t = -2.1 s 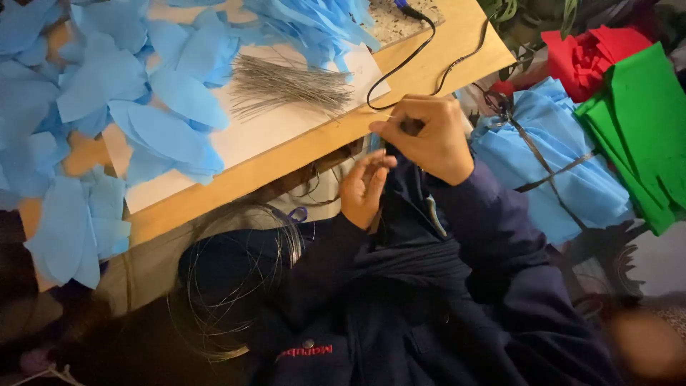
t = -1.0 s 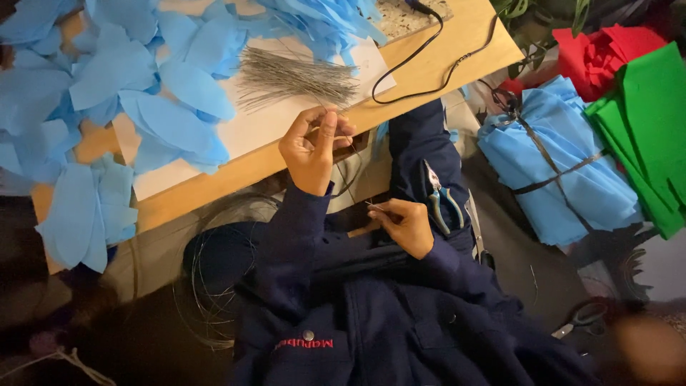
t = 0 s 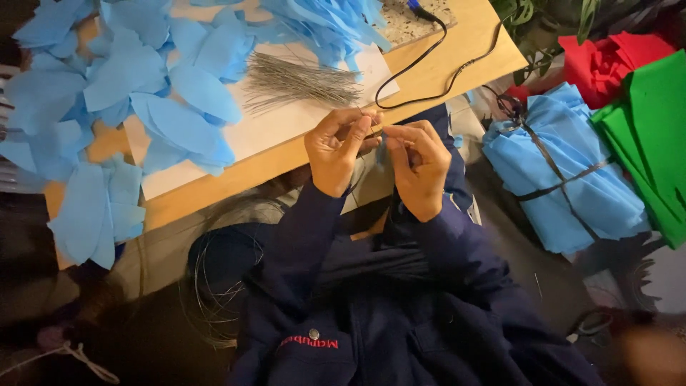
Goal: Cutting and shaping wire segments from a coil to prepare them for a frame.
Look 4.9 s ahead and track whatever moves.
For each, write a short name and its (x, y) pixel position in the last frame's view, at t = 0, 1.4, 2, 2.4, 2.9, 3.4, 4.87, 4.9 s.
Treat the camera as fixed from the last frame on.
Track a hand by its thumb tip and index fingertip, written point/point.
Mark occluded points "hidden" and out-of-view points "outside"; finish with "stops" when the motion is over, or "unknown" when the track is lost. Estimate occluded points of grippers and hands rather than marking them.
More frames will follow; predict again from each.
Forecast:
bunch of thin wire strands: (377, 131) (366, 133) (366, 134) (358, 138) (357, 154) (329, 157) (338, 203) (340, 204)
left hand: (368, 118)/(370, 115) (361, 125)/(364, 120) (358, 127)/(362, 124) (351, 124)/(356, 128) (345, 128)/(347, 135) (336, 152)/(339, 161) (354, 199)/(352, 201) (355, 199)/(353, 202)
right hand: (390, 136)/(384, 126) (372, 135)/(371, 132) (369, 137)/(369, 135) (365, 156)/(363, 148) (370, 175)/(370, 173) (358, 206)/(359, 187) (358, 196)/(364, 199) (358, 197)/(364, 199)

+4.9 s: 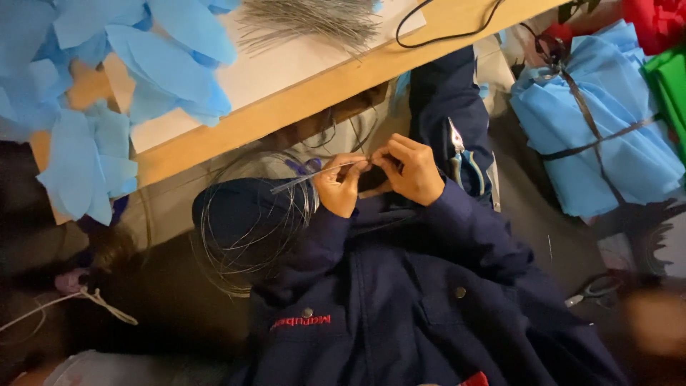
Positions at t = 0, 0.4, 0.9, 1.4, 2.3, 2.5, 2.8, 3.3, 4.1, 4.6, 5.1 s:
needle-nose pliers with teal handles: (461, 157) (457, 154) (468, 164) (393, 192) (386, 175) (386, 175) (387, 174) (389, 176) (401, 164) (381, 207) (378, 227)
bunch of thin wire strands: (352, 163) (362, 158) (367, 159) (365, 160) (365, 165) (366, 164) (365, 163) (370, 165) (355, 164) (400, 167) (408, 170)
left hand: (368, 158)/(367, 162) (354, 159)/(356, 162) (360, 162)/(360, 164) (356, 162)/(358, 165) (361, 166)/(360, 170) (361, 166)/(360, 171) (363, 166)/(361, 170) (368, 168)/(367, 171) (358, 158)/(358, 161) (405, 154)/(405, 158) (417, 152)/(416, 150)
right hand: (372, 157)/(379, 159) (442, 175)/(468, 168) (449, 192)/(467, 197) (395, 221)/(395, 215) (384, 199)/(385, 194) (384, 199)/(384, 196) (381, 199)/(385, 196) (364, 193)/(375, 198) (398, 177)/(399, 187) (380, 236)/(377, 217) (382, 254)/(388, 253)

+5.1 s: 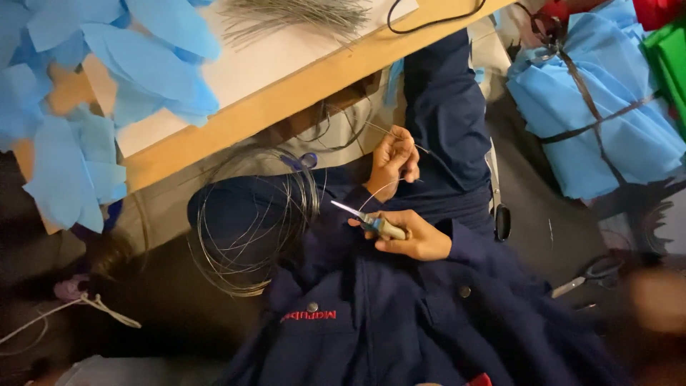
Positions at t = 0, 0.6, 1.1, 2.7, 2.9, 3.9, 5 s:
needle-nose pliers with teal handles: (370, 221) (487, 130) (443, 141) (448, 161) stops
bunch of thin wire strands: (399, 161) (401, 167) (402, 162) (382, 144) (369, 168) (427, 107) (407, 105)
left hand: (408, 141)/(407, 139) (424, 166)/(424, 163) (426, 163)/(426, 163) (390, 134)/(394, 141) (395, 134)/(393, 137) (425, 112)/(429, 117) (398, 99)/(404, 97)
right hand: (374, 248)/(380, 248) (470, 150)/(475, 149) (442, 139)/(439, 138) outside (351, 122)/(336, 116) (421, 100)/(424, 107) (432, 103)/(416, 82)

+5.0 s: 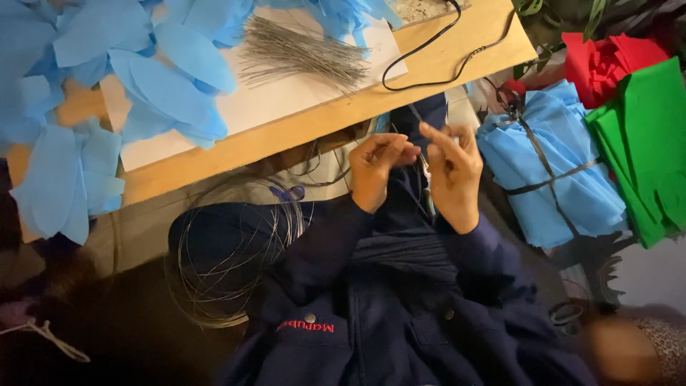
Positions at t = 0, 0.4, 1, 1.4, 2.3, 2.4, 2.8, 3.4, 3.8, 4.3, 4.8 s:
bunch of thin wire strands: (409, 145) (401, 151) (407, 154) (407, 155) (391, 159) (388, 158) (380, 157) stops
left hand: (400, 140)/(405, 140) (394, 138)/(396, 133) (396, 143)/(397, 137) (392, 143)/(394, 137) (376, 139)/(380, 139) (370, 139)/(373, 138) (356, 139)/(360, 142) stops
right hand: (433, 143)/(421, 125) (414, 164)/(410, 151) (408, 165)/(408, 155) (406, 164)/(406, 154) (400, 170)/(399, 165) (397, 170)/(397, 165) stops

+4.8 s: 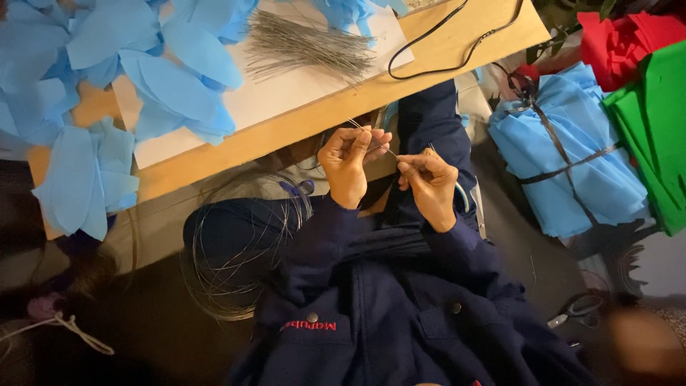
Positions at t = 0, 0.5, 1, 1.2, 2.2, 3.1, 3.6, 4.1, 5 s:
needle-nose pliers with teal handles: (456, 186) (456, 186) (456, 186) (456, 186) (456, 186) (445, 172) (431, 183) (393, 185) (388, 176)
bunch of thin wire strands: (384, 147) (369, 150) (356, 154) (350, 150) (352, 160) (352, 165) (353, 167) (352, 174) (354, 178)
left hand: (362, 132)/(367, 128) (388, 152)/(386, 152) (345, 144)/(347, 146) (343, 142)/(346, 146) (342, 154)/(344, 155) (350, 166)/(352, 167) (347, 165)/(349, 167) (350, 168)/(352, 172) (353, 171)/(354, 178)
right hand: (399, 162)/(399, 158) (387, 161)/(387, 157) (389, 179)/(394, 156) (394, 165)/(391, 157) (387, 156)/(388, 156) (431, 192)/(452, 189) (419, 212)/(423, 205) (387, 216)/(385, 208) (381, 206)/(382, 204)

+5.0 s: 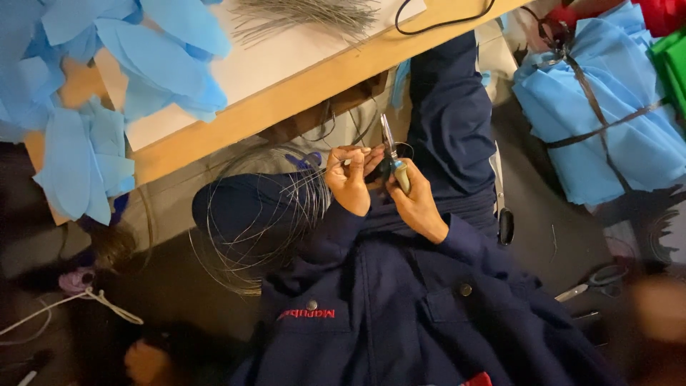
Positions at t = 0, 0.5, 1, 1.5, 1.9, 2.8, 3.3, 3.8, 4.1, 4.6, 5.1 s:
needle-nose pliers with teal handles: (394, 159) (397, 160) (397, 163) (397, 165) (417, 160) (462, 142) (458, 148) hidden hidden hidden hidden
bunch of thin wire strands: (359, 157) (361, 157) (361, 160) (347, 153) (353, 157) (378, 146) (390, 142) (393, 120) (391, 120) (387, 120) (385, 120)
left hand: (358, 149)/(359, 157) (361, 153)/(360, 159) (364, 154)/(365, 160) (370, 147)/(368, 156) (367, 149)/(379, 158) (405, 168)/(406, 181) (407, 184)/(406, 181) (391, 169)/(390, 161) stops
right hand: (389, 186)/(390, 185) (376, 185)/(385, 183) (376, 180)/(382, 181) (385, 183)/(393, 185) (400, 178)/(407, 186) (447, 160)/(458, 152) (388, 155)/(389, 150) (389, 114)/(392, 111) (387, 114)/(390, 114) (383, 117)/(385, 115) (381, 118)/(385, 113)

